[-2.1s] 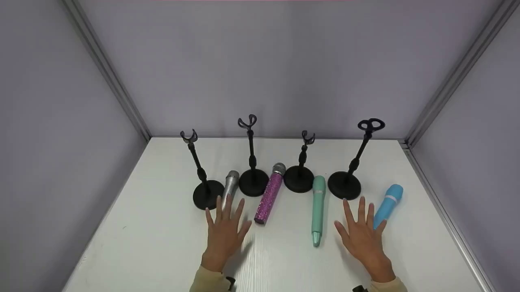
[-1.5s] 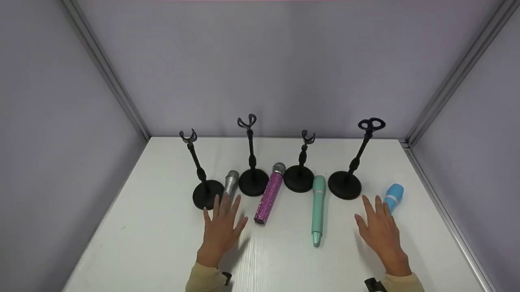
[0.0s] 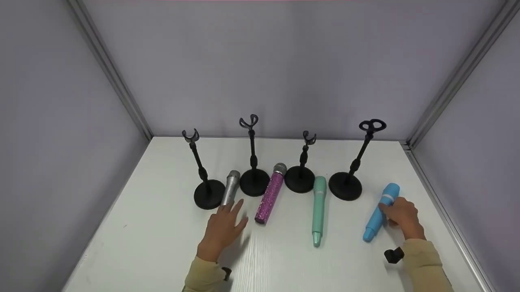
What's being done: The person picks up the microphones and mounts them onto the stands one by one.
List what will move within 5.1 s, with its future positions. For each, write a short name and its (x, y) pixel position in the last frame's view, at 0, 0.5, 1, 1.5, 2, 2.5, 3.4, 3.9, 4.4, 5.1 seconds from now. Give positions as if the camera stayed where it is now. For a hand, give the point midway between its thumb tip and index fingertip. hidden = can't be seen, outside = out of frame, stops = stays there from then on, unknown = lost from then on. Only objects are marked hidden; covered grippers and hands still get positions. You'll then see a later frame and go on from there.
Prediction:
blue microphone: (380, 213) (380, 213) (378, 212) (387, 208) (394, 200) (400, 195) (396, 192) (400, 191) (408, 196) (412, 195)
black microphone stand: (355, 165) (355, 165) (355, 165) (355, 165) (355, 165) (355, 165) (355, 165) (359, 171) (362, 183) (360, 199)
left hand: (243, 209) (243, 209) (246, 209) (251, 208) (290, 198) (330, 182) (349, 184) (352, 188) (354, 197) (352, 215)
right hand: (384, 210) (380, 207) (378, 203) (386, 199) (392, 191) (397, 186) (396, 185) (399, 185) (406, 188) (411, 184)

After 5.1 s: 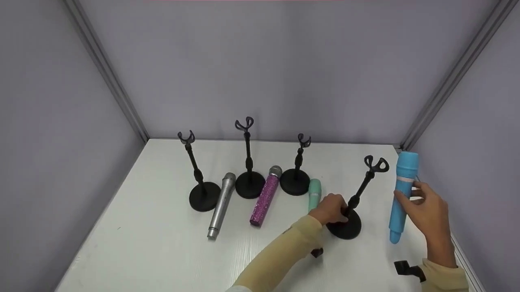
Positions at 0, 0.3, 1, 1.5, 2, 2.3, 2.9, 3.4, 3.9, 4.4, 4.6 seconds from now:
blue microphone: (401, 195) (404, 195) (404, 191) (406, 188) (404, 176) (400, 171) (388, 165) (389, 155) (382, 158) (379, 165) (379, 164)
black microphone stand: (354, 201) (352, 205) (349, 211) stops
left hand: (346, 218) (344, 221) (340, 229) stops
right hand: (403, 187) (406, 186) (406, 184) (406, 182) (403, 176) (397, 170) (384, 166) (384, 157) (373, 162) (368, 175) (366, 176)

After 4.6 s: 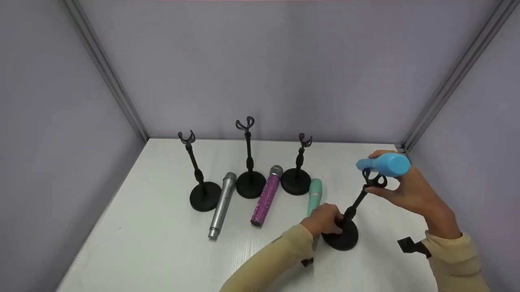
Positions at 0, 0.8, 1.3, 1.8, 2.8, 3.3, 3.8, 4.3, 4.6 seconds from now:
blue microphone: (381, 164) (378, 170) (376, 177) stops
right hand: (368, 176) (366, 177) (364, 178) (363, 180) (366, 177) (370, 194) (355, 211) (349, 213) (348, 213)

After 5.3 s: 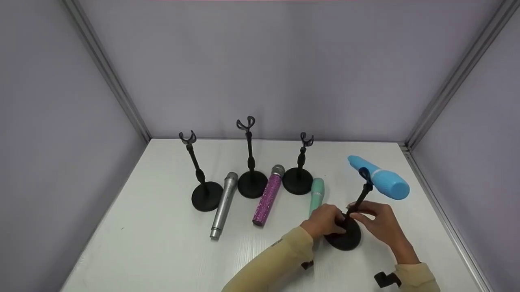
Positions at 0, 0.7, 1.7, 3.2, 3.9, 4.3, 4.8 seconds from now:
blue microphone: (378, 176) (374, 183) (365, 195) stops

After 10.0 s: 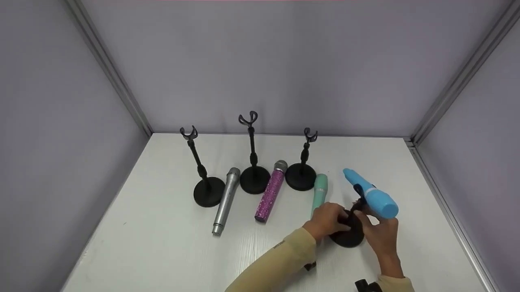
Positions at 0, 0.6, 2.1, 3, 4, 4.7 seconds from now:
blue microphone: (370, 191) (370, 191) (377, 177) (386, 157) (387, 146) (388, 145)
black microphone stand: (353, 213) (353, 214) (362, 200) (369, 180) (372, 169) (371, 170)
left hand: (348, 224) (348, 223) (350, 216) (358, 198) (359, 186) (355, 192)
right hand: (360, 207) (357, 210) (358, 217) (365, 199) (365, 190) (365, 195)

